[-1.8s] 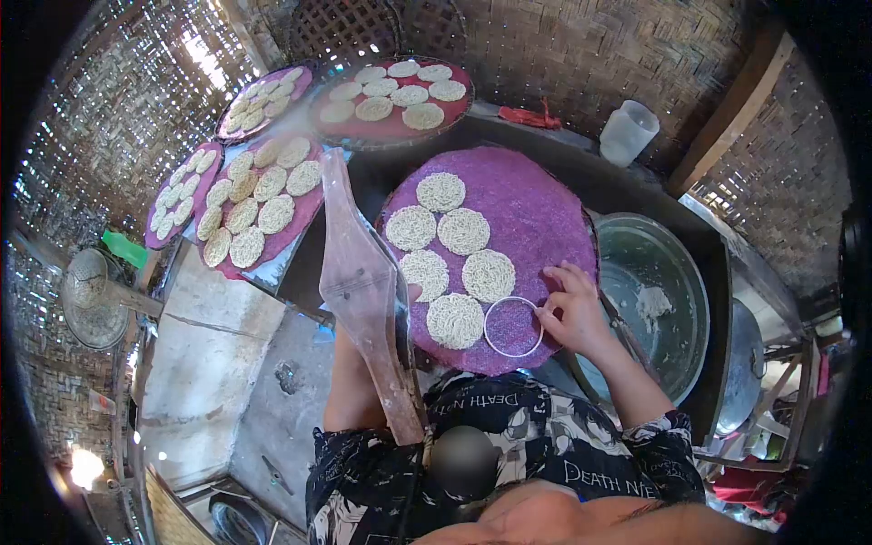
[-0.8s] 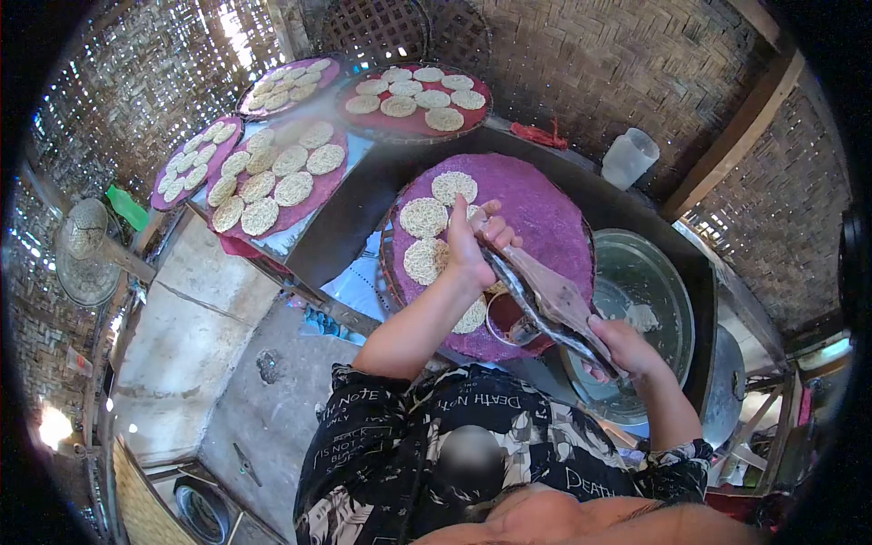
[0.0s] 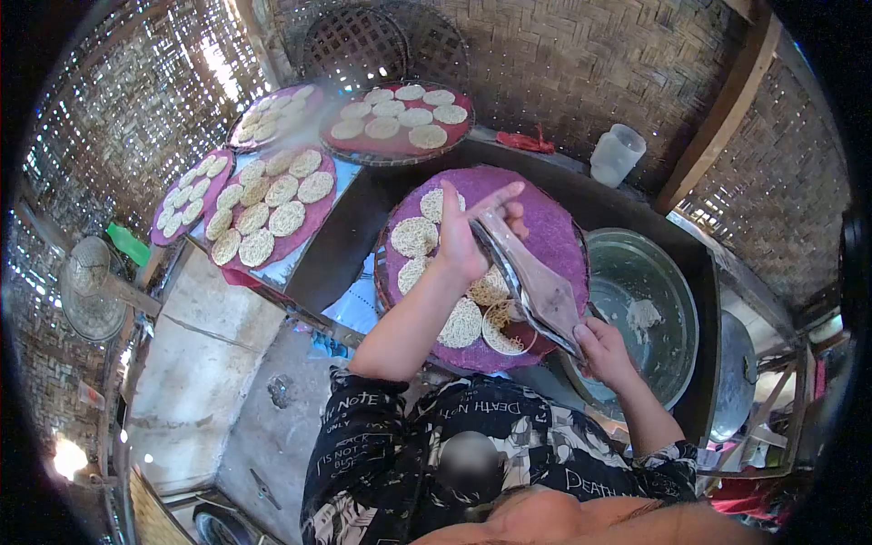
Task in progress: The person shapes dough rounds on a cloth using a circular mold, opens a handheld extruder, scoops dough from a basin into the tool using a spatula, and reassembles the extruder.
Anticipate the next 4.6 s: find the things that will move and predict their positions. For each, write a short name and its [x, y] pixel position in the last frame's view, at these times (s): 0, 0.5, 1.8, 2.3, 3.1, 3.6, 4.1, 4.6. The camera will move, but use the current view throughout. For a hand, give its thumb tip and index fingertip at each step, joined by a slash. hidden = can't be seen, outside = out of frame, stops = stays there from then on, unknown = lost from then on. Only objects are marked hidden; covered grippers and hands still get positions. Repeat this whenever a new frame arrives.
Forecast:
wooden extruder plunger with white piston: [544, 287] [601, 281] [686, 310] [627, 285] [615, 300] [608, 319] [599, 338] [622, 346]
dark extruder barrel with two handles: [522, 300] [576, 289] [612, 302] [543, 286] [539, 285] [525, 299] [527, 301] [622, 291]
wooden-handled spatula: [617, 339] [617, 339] [617, 339] [619, 340] [658, 339] [635, 342] [638, 337] [715, 321]
left hand: [465, 180]/[512, 196] [551, 320]/[538, 295] [650, 320]/[649, 284] [584, 298]/[560, 263] [583, 301]/[565, 268] [575, 316]/[552, 278] [575, 312]/[569, 287] [628, 304]/[628, 274]
right hand: [577, 328]/[570, 336] [621, 333]/[610, 331] [713, 327]/[718, 317] [622, 349]/[629, 341] [665, 351]/[664, 350] [623, 360]/[630, 360] [627, 349]/[631, 365] [729, 346]/[715, 342]

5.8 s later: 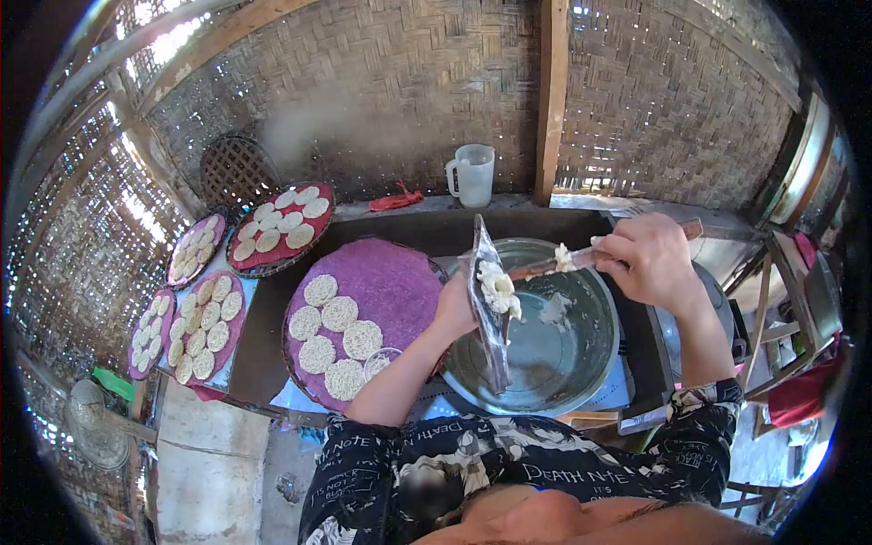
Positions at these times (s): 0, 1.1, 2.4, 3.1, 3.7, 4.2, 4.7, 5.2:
wooden extruder plunger with white piston: [503, 347] [486, 337] [484, 321] [490, 327] [437, 341] [438, 333] [466, 293] [468, 260]
dark extruder barrel with two handles: [488, 293] [464, 284] [452, 268] [467, 274] [419, 259] [406, 252] [390, 276] [428, 300]
wooden-handled spatula: [579, 259] [531, 296] [521, 296] [536, 287] [501, 301] [522, 331] [519, 337] [536, 316]
left hand: [501, 297]/[485, 268] [479, 288]/[480, 273] [450, 260]/[467, 256] [460, 264]/[473, 264] [409, 282]/[425, 288] [400, 277]/[414, 277] [440, 285]/[425, 264] [416, 253]/[424, 241]
right hand: [605, 264]/[609, 253] [559, 313]/[564, 297] [548, 306]/[555, 297] [557, 304]/[564, 294] [521, 316]/[524, 305] [547, 345]/[548, 333] [538, 357]/[539, 357] [559, 339]/[562, 338]

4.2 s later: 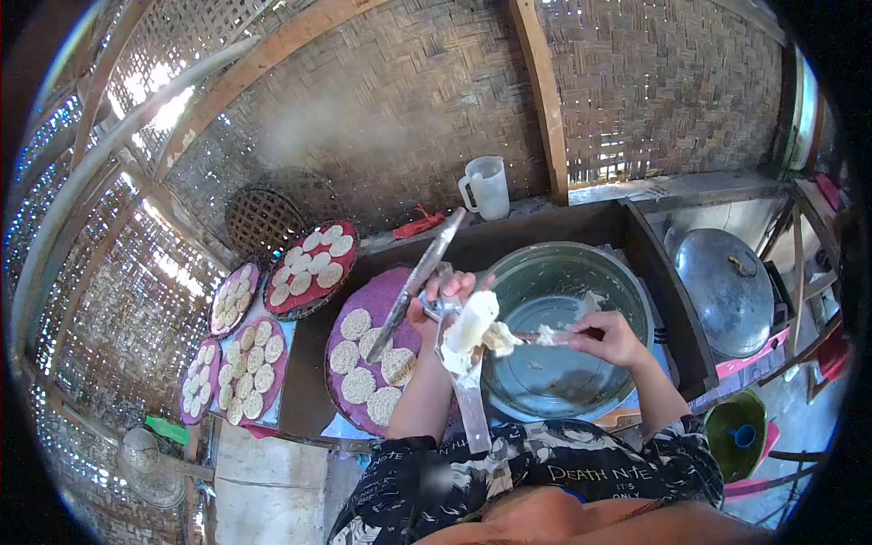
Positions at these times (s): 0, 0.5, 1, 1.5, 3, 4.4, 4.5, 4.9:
wooden extruder plunger with white piston: [461, 352] [480, 309] [480, 276] [413, 344] [409, 347] [376, 364] [382, 352] [353, 364]
dark extruder barrel with two handles: [418, 279] [405, 305] [447, 321] [324, 369] [317, 355] [383, 377] [380, 373] [343, 414]
wooden-handled spatula: [548, 337] [547, 342] [560, 319] [565, 353] [577, 311] [582, 334] stops
left hand: [416, 304]/[430, 302] [455, 306]/[437, 288] [429, 279]/[435, 265] [375, 366]/[355, 351] [362, 357]/[351, 344] [420, 401]/[399, 365] [409, 387]/[384, 350] [281, 423]/[247, 314]
right hand: [574, 346]/[575, 334] [567, 360]/[570, 360] [587, 338]/[591, 337] [584, 356]/[584, 351] [578, 320]/[588, 306] [412, 413]/[375, 367] [410, 400]/[390, 341] [445, 373]/[424, 408]

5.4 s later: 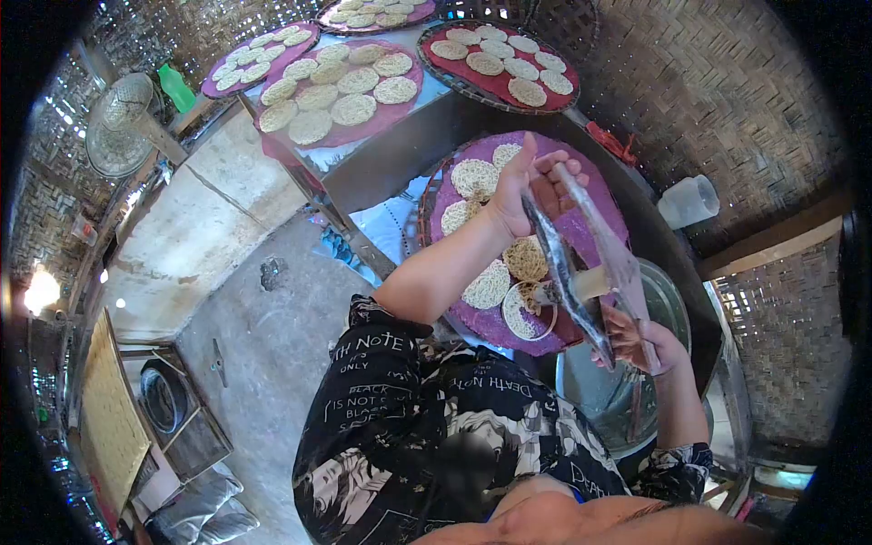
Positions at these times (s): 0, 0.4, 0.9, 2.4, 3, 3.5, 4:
white ring mold: [530, 311] [530, 311] [530, 311] [530, 310] [534, 306] [589, 296] [517, 319]
wooden extruder plunger with white piston: [621, 272] [594, 272] [602, 303] [371, 234] [394, 239] [388, 237] [396, 237]
dark extruder barrel with two handles: [565, 283] [552, 281] [565, 306] [426, 244] [442, 257] [437, 256] [446, 257]
left hand: [520, 134]/[559, 153] [490, 138]/[517, 163] [513, 167]/[527, 201] [458, 226]/[459, 204] [472, 234]/[472, 212] stops
right hand: [645, 323]/[599, 313] [614, 331]/[586, 331] [618, 365]/[600, 359] [560, 304]/[565, 307] [565, 308]/[570, 307] [616, 303]/[619, 304] [632, 288]/[640, 287]

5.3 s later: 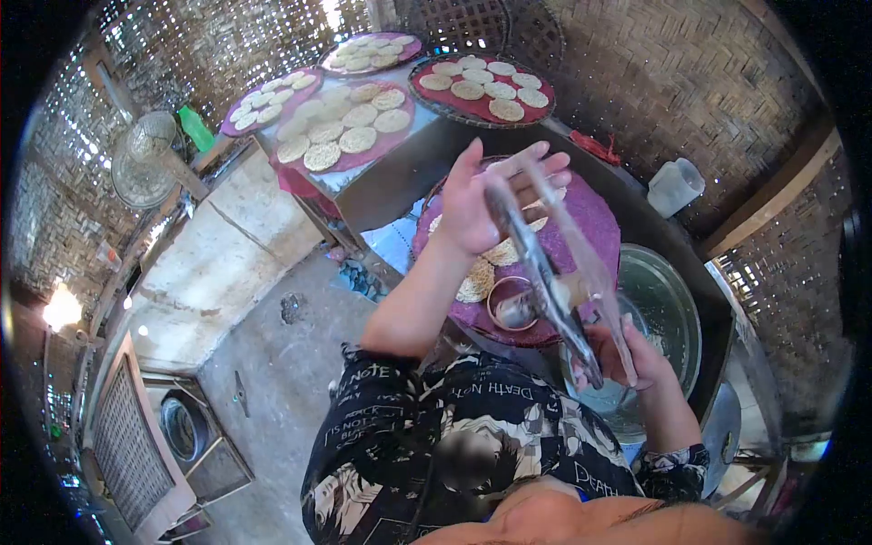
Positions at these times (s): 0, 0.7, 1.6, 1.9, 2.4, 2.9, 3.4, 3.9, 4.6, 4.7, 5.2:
white ring mold: [514, 304] [514, 304] [514, 304] [514, 304] [514, 304] [514, 304] [517, 305] [523, 299] [552, 267] [553, 267] [552, 258]
wooden extruder plunger with white piston: [594, 277] [544, 274] [540, 282] [550, 284] [578, 275] [525, 254] [414, 245] [411, 245] [353, 246] [356, 245] [379, 247]
dark extruder barrel with two handles: [548, 289] [520, 291] [517, 293] [530, 296] [550, 280] [491, 258] [449, 251] [444, 246] [386, 241] [388, 240] [413, 251]
left hand: [474, 136]/[546, 148] [432, 171]/[473, 174] [441, 169]/[470, 191] [458, 174]/[486, 196] [521, 255]/[538, 261] [540, 262]/[530, 237] [445, 243]/[437, 230] [455, 245]/[442, 229] [386, 219]/[385, 222] [378, 216]/[386, 221] [395, 229]/[396, 236]
right hand: [629, 311]/[575, 334] [579, 293]/[562, 330] [572, 313]/[575, 336] [582, 320]/[588, 341] [605, 311]/[596, 329] [567, 297]/[552, 307] [543, 290]/[550, 291] [547, 291]/[554, 290] [583, 267]/[591, 268] [611, 258]/[624, 253] [610, 266]/[607, 261]

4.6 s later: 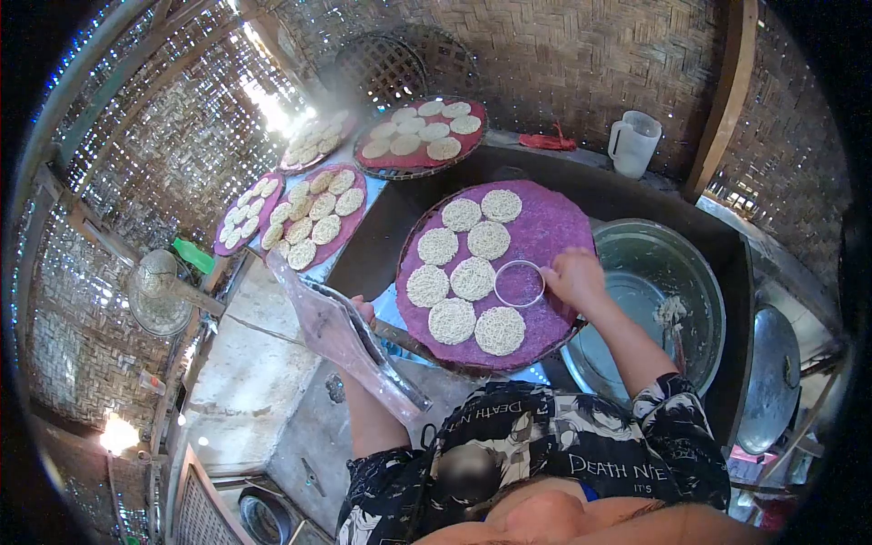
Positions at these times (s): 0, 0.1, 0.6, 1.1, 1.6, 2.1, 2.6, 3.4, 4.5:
white ring mold: [519, 283] [519, 284] [517, 275] [519, 263] [520, 268] [520, 268] hidden hidden hidden
wooden extruder plunger with white piston: [331, 330] [330, 330] [353, 324] [362, 316] [614, 257] [735, 342] [657, 269] [620, 274] [609, 281]
dark extruder barrel with two handles: [357, 317] [355, 317] [383, 317] [391, 311] [596, 270] [605, 280] [554, 244] [519, 259] [502, 273]
wooden-handled spatula: [676, 342] [676, 342] [676, 342] [676, 342] [676, 342] [676, 342] [676, 320] [670, 337] [669, 335]
round woven tray with purple cloth: [496, 275] [496, 275] [494, 264] [503, 251] stops
left hand: [349, 300]/[352, 301] [338, 301]/[349, 302] [361, 305]/[365, 310] [369, 301]/[375, 295] [591, 292]/[587, 286] [606, 292]/[609, 267] [603, 270]/[596, 244] [569, 280]/[556, 260] [556, 285]/[537, 264]
right hand: [551, 272]/[561, 268] [573, 252]/[586, 241] [590, 254]/[588, 250] [597, 256]/[597, 253] [590, 254]/[627, 205] [768, 302]/[785, 279] [676, 329]/[690, 319] [661, 364]/[665, 362] [669, 349]/[667, 352]

